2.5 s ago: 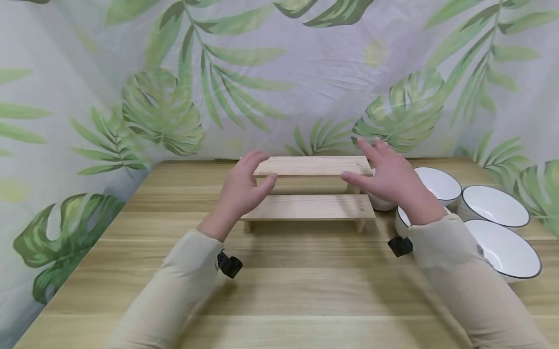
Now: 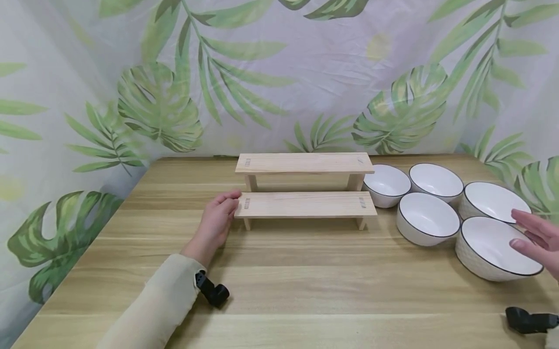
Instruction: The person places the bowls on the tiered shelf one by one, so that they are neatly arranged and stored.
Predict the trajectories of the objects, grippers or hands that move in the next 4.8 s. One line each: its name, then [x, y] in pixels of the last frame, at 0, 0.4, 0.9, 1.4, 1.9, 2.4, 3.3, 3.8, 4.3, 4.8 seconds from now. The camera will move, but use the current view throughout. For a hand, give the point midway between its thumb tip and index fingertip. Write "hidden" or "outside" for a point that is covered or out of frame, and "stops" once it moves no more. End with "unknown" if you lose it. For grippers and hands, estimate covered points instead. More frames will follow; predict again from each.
white bowl with black rim: [497, 249] [497, 249] [497, 249] [497, 249] [497, 250] [500, 249] [500, 227] [486, 209] [456, 190] [419, 175]
right hand: [497, 221] [481, 225] [470, 230] [466, 233] [469, 232] [472, 231] [475, 209] [464, 192] [435, 175] [397, 163]

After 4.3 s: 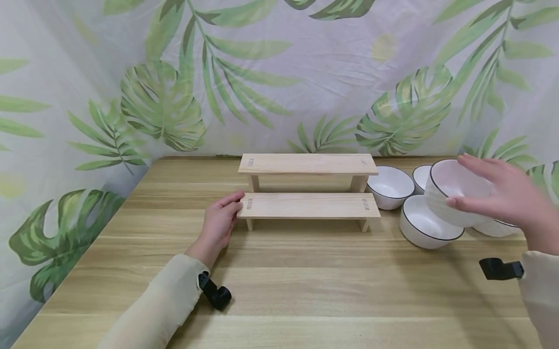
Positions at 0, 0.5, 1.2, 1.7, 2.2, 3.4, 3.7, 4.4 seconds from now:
white bowl with black rim: [461, 193] [424, 178] [387, 162] [357, 155] [323, 148] [273, 145] [268, 145] [251, 148]
right hand: [441, 178] [402, 165] [364, 150] [335, 144] [300, 141] [249, 141] [245, 144] [229, 145]

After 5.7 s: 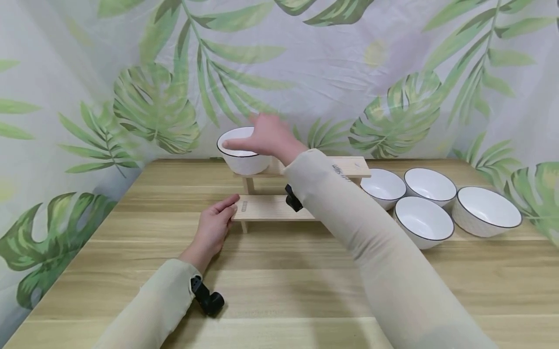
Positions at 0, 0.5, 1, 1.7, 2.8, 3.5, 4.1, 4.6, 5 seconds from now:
right hand: [229, 133] [236, 124] [256, 125] [301, 140] [386, 139] [438, 148] [470, 169] [478, 185] [473, 195]

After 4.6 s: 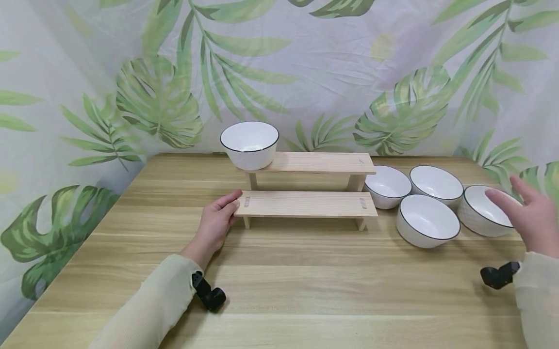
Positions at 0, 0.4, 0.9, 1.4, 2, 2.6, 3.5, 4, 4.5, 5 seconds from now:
white bowl with black rim: [490, 210] [490, 210] [490, 210] [490, 211] [494, 214] [496, 207] [498, 173] [488, 160] [457, 153] [418, 148]
right hand: [487, 185] [480, 194] [473, 197] [475, 201] [478, 205] [484, 197] [488, 164] [471, 153] [443, 140] [404, 135]

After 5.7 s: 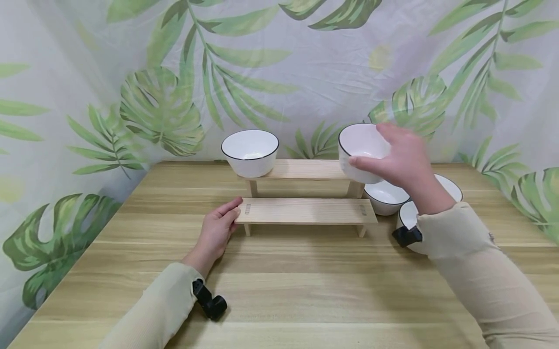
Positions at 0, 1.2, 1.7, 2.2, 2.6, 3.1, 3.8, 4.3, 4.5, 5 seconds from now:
white bowl with black rim: [367, 153] [320, 150] [312, 150] stops
right hand: [353, 144] [304, 142] [296, 141] [291, 142] [290, 144] [291, 143] [295, 138] [306, 125] [313, 122] [336, 119]

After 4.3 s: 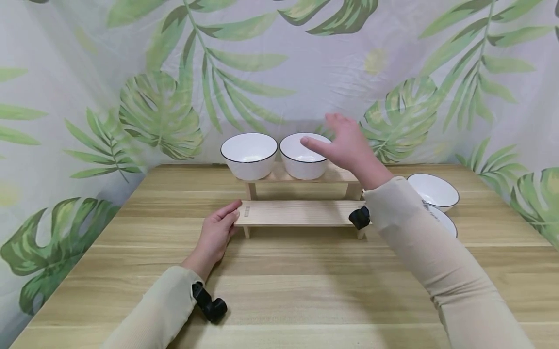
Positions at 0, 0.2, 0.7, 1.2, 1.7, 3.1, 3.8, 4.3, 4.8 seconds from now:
white bowl with black rim: [438, 224] [438, 224] [438, 224] [438, 224] [438, 224] [438, 224] [423, 221] stops
right hand: [305, 128] [311, 125] [335, 122] [366, 128] [394, 142] [411, 198] [398, 210] stops

